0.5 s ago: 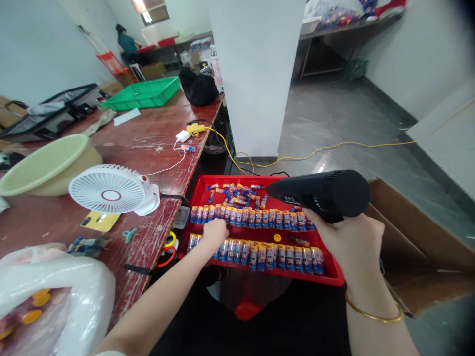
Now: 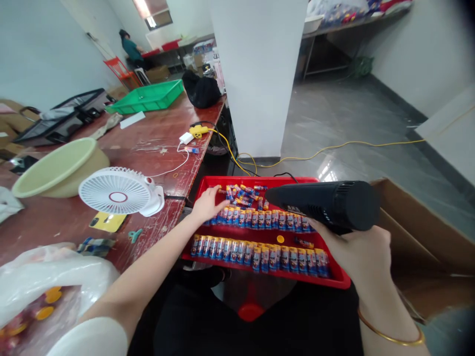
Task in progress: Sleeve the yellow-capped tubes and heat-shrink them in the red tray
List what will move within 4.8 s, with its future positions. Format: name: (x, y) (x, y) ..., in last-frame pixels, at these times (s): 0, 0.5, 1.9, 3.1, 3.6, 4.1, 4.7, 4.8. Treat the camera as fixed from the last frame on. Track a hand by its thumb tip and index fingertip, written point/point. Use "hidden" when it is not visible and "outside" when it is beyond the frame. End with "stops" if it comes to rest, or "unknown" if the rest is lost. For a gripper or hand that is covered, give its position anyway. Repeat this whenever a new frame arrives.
black heat gun: (327, 203) (315, 202) (314, 213) hidden (236, 198) (226, 193) (264, 195) (261, 190)
left hand: (228, 203)/(220, 188) (216, 224)/(225, 209) (214, 225)/(211, 207) (216, 201)/(213, 191) (199, 308)/(206, 299) (205, 304)/(211, 301) stops
right hand: (310, 222)/(335, 244) (304, 219)/(324, 241) (305, 232)/(319, 243) unknown

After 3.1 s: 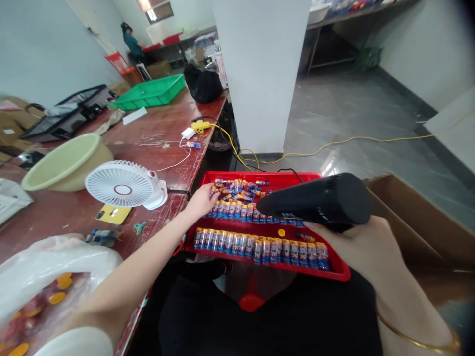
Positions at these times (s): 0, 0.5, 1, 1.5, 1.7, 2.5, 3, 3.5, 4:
black heat gun: hidden (237, 190) (227, 185) (264, 186) (261, 181) (346, 187) (413, 192) (324, 194) (332, 193)
left hand: (217, 194)/(215, 184) (201, 295)/(207, 287) (206, 292)/(212, 290) (208, 291)/(213, 288) (208, 290)/(213, 287) (208, 285)/(212, 285) (210, 290)/(212, 285) (207, 239)/(210, 234) (225, 213)/(216, 204)

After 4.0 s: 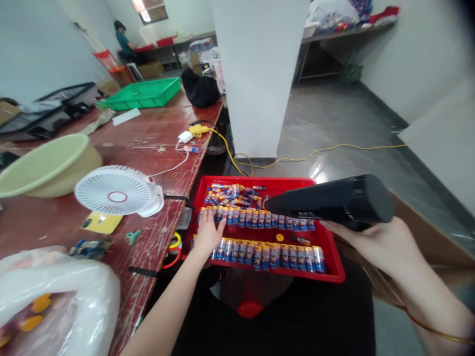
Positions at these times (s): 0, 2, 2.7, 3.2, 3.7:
black heat gun: (334, 201) hidden (382, 236) (399, 250) (385, 237)
left hand: (225, 219)/(215, 210) (267, 234)/(263, 213) (254, 234)/(243, 211) (248, 231)/(232, 213) (266, 234)/(245, 212)

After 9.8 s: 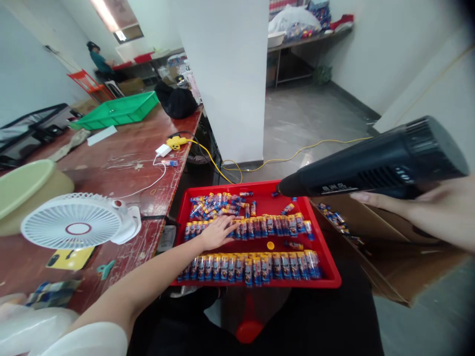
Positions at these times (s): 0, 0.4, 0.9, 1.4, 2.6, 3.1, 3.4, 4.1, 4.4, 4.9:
black heat gun: (338, 164) (366, 164) (389, 157) (406, 159) (406, 155) (357, 173) (332, 183) (286, 200) (240, 203) (224, 202)
left hand: (233, 241)/(238, 226) (233, 212)/(232, 193) (254, 238)/(259, 227) (259, 224)/(261, 205) (296, 236)/(299, 225) (277, 205)/(277, 195) (263, 211)/(264, 206) (187, 254)/(190, 250) (182, 267)/(187, 262) (196, 249)/(196, 242)

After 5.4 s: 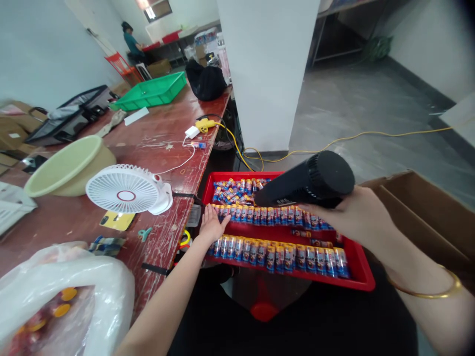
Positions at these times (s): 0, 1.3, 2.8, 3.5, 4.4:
black heat gun: (308, 183) (293, 189) (313, 213) (416, 252) hidden
left hand: (227, 215)/(213, 208) (221, 215)/(211, 207) (203, 256)/(204, 238) (280, 231)/(290, 227) (214, 226)/(219, 219)
right hand: (303, 206)/(326, 211) (283, 211)/(302, 214) (305, 232)/(337, 264) (380, 257)/(421, 246) unknown

